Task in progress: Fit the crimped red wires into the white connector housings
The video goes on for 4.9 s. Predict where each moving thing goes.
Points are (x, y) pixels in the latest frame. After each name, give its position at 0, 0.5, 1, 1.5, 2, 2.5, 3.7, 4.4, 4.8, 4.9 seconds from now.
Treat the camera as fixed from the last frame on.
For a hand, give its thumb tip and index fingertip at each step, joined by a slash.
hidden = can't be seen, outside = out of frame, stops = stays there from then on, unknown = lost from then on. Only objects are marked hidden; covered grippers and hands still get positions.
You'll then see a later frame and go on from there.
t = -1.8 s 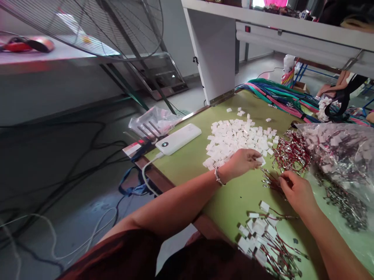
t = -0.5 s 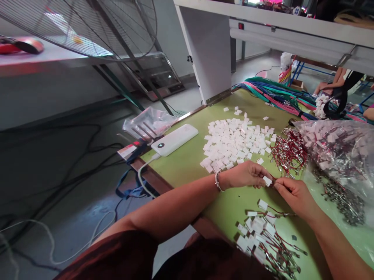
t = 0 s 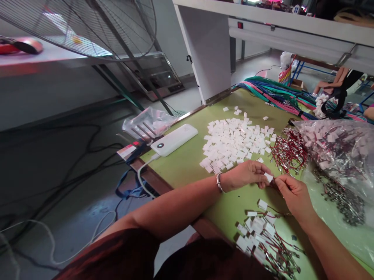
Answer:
white connector housing: (269, 177) (269, 177) (268, 178) (262, 204) stops
white connector housing: hidden hidden hidden hidden (259, 162) (261, 164) (263, 171) (265, 178) stops
crimped red wire: (275, 180) (276, 180) (275, 180) (274, 208) (276, 212) (276, 212) (276, 212) (276, 212) hidden hidden
left hand: (271, 182)/(272, 179) (273, 180)/(272, 177) (273, 183)/(272, 178) (261, 163)/(264, 160) (258, 165)/(260, 166) (261, 162)/(264, 161) (265, 176)/(271, 167) (266, 181)/(268, 178) (270, 182)/(267, 180) (270, 182)/(268, 181)
right hand: (275, 181)/(273, 188) (277, 180)/(273, 186) (275, 181)/(272, 187) (267, 199)/(267, 207) (271, 178)/(270, 181) (274, 180)/(274, 185) (275, 181)/(272, 187) (271, 184)/(275, 194) (272, 185)/(272, 193) (271, 185)/(272, 193)

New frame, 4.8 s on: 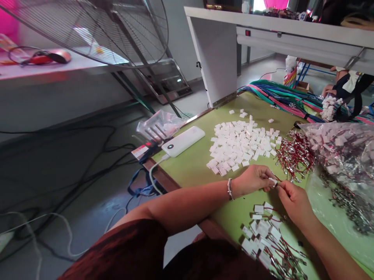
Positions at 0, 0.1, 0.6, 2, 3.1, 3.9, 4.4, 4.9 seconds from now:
white connector housing: (273, 182) (272, 182) (273, 182) (270, 177) (271, 184) (263, 200) stops
white connector housing: hidden hidden hidden hidden hidden (248, 163) (260, 164) (268, 174)
crimped red wire: (279, 181) (278, 181) (278, 182) (278, 182) (278, 183) (277, 213) stops
left hand: (276, 184)/(273, 182) (275, 185)/(274, 184) (278, 183)/(272, 180) (274, 178)/(269, 176) (274, 187)/(272, 184) (248, 167)/(246, 165) (264, 169)/(267, 167) (271, 171)/(271, 170)
right hand: (277, 187)/(278, 196) (277, 188)/(277, 196) (277, 186)/(277, 195) (280, 186)/(281, 195) (276, 192)/(277, 201) (279, 204)/(281, 213) (282, 184)/(282, 188) (278, 189)/(281, 195)

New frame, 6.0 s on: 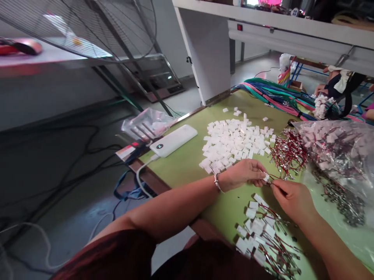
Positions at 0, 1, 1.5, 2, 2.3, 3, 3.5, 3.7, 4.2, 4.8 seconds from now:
white connector housing: (266, 177) (268, 178) (268, 184) (244, 201) stops
white connector housing: hidden hidden hidden hidden (248, 156) (251, 162) (262, 168) (264, 170) (265, 172) (266, 176)
crimped red wire: (273, 182) (274, 181) (273, 186) (262, 206) stops
crimped red wire: hidden hidden hidden hidden hidden (271, 173) (269, 178) (271, 178) (272, 179) (272, 181)
left hand: (269, 176)/(265, 174) (271, 177)/(267, 176) (271, 182)/(269, 178) (255, 158)/(254, 157) (253, 159)/(254, 158) (253, 163)/(257, 158) (266, 165)/(263, 168) (267, 167)/(265, 169) (267, 168)/(265, 170) (269, 175)/(265, 175)
right hand: (274, 186)/(272, 192) (272, 184)/(272, 193) (268, 191)/(276, 203) (278, 175)/(274, 176) (274, 175)/(273, 176) (271, 178)/(268, 168) (276, 180)/(274, 185) (275, 181)/(273, 186) (276, 180)/(276, 189) (275, 183)/(278, 193)

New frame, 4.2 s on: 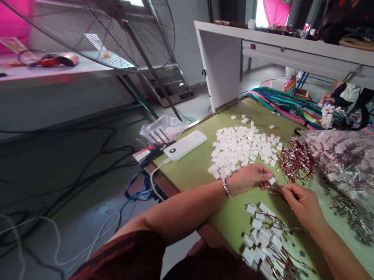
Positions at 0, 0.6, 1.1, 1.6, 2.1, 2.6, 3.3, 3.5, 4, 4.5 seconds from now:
white connector housing: (272, 180) (273, 184) (270, 202) (263, 208) (263, 208) (263, 208) hidden hidden hidden hidden
white connector housing: hidden hidden hidden hidden (266, 173) (269, 177) (273, 185) (275, 191) (267, 211) (267, 211)
white connector housing: hidden hidden hidden hidden hidden hidden hidden hidden (246, 165) (259, 165)
crimped red wire: (279, 187) (279, 190) (277, 200) (278, 220) (278, 220) (278, 220) hidden hidden hidden hidden
crimped red wire: hidden hidden hidden (279, 186) (281, 185) (278, 186) (278, 188) (279, 191) (282, 222) (282, 222)
left hand: (274, 176)/(272, 179) (276, 183)/(272, 184) (278, 204)/(274, 202) (255, 166)/(254, 166) (267, 176)/(274, 161) (271, 183)/(272, 175) (279, 191)/(275, 187) (279, 197)/(274, 192) (246, 168)/(248, 165) (259, 168)/(261, 166)
right hand: (283, 189)/(283, 198) (282, 192)/(285, 203) (278, 202)/(281, 214) (284, 188)/(282, 190) (285, 188)/(285, 190) (283, 190)/(281, 194) (279, 191)/(279, 198) (280, 192)/(280, 198) (281, 203)/(282, 211) (284, 187)/(285, 192)

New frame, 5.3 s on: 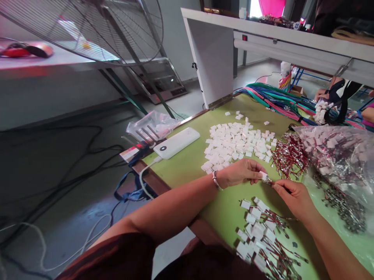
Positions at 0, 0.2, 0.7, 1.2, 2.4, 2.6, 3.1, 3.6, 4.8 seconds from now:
white connector housing: (264, 176) (264, 176) (264, 176) (265, 183) (256, 190) stops
white connector housing: hidden hidden hidden hidden hidden (256, 165) (265, 169) (268, 175) (271, 183)
crimped red wire: (272, 183) (272, 182) (272, 183) (271, 185) (269, 203) (269, 203) (269, 203) (269, 203) hidden
crimped red wire: hidden hidden hidden hidden (277, 177) (279, 178) (276, 177) (274, 183) (275, 185)
left hand: (265, 178)/(264, 176) (265, 178)/(265, 176) (266, 178)/(265, 177) (269, 186)/(267, 184) (251, 165)/(253, 164) (256, 169)/(259, 167) (266, 171)/(268, 169) (267, 177)/(270, 176) (271, 183)/(270, 183)
right hand: (275, 186)/(273, 192) (276, 186)/(273, 190) (277, 185)/(277, 193) (274, 189)/(272, 195) (281, 182)/(279, 184) (282, 182)/(282, 182) (280, 180)/(279, 188) (274, 186)/(279, 195) (273, 189)/(276, 198)

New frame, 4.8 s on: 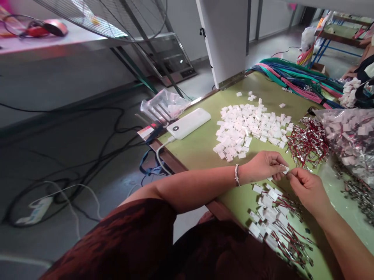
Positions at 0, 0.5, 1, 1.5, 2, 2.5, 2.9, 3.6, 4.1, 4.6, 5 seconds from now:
white connector housing: (285, 170) (284, 171) (284, 168) (271, 184) stops
white connector housing: hidden hidden hidden hidden hidden (273, 141) (275, 149) (277, 156) (280, 164) (281, 167) (280, 172)
crimped red wire: (290, 173) (290, 174) (290, 172) (282, 193) hidden hidden hidden hidden hidden hidden hidden
left hand: (287, 171)/(286, 170) (288, 171)/(287, 171) (286, 168)/(286, 169) (271, 146)/(279, 140) (262, 145)/(271, 142) (271, 143)/(274, 140) (277, 155)/(278, 149) (278, 161)/(282, 157) (281, 171)/(286, 166) (283, 173)/(287, 170) (282, 176)/(286, 174)
right hand: (288, 176)/(291, 185) (289, 175)/(289, 183) (288, 174)/(288, 182) (283, 184)/(282, 192) (290, 175)/(290, 178) (290, 173)/(289, 176) (289, 172)/(291, 172) (288, 173)/(288, 176) (291, 173)/(291, 177) (290, 175)/(287, 180) (289, 178)/(288, 186)

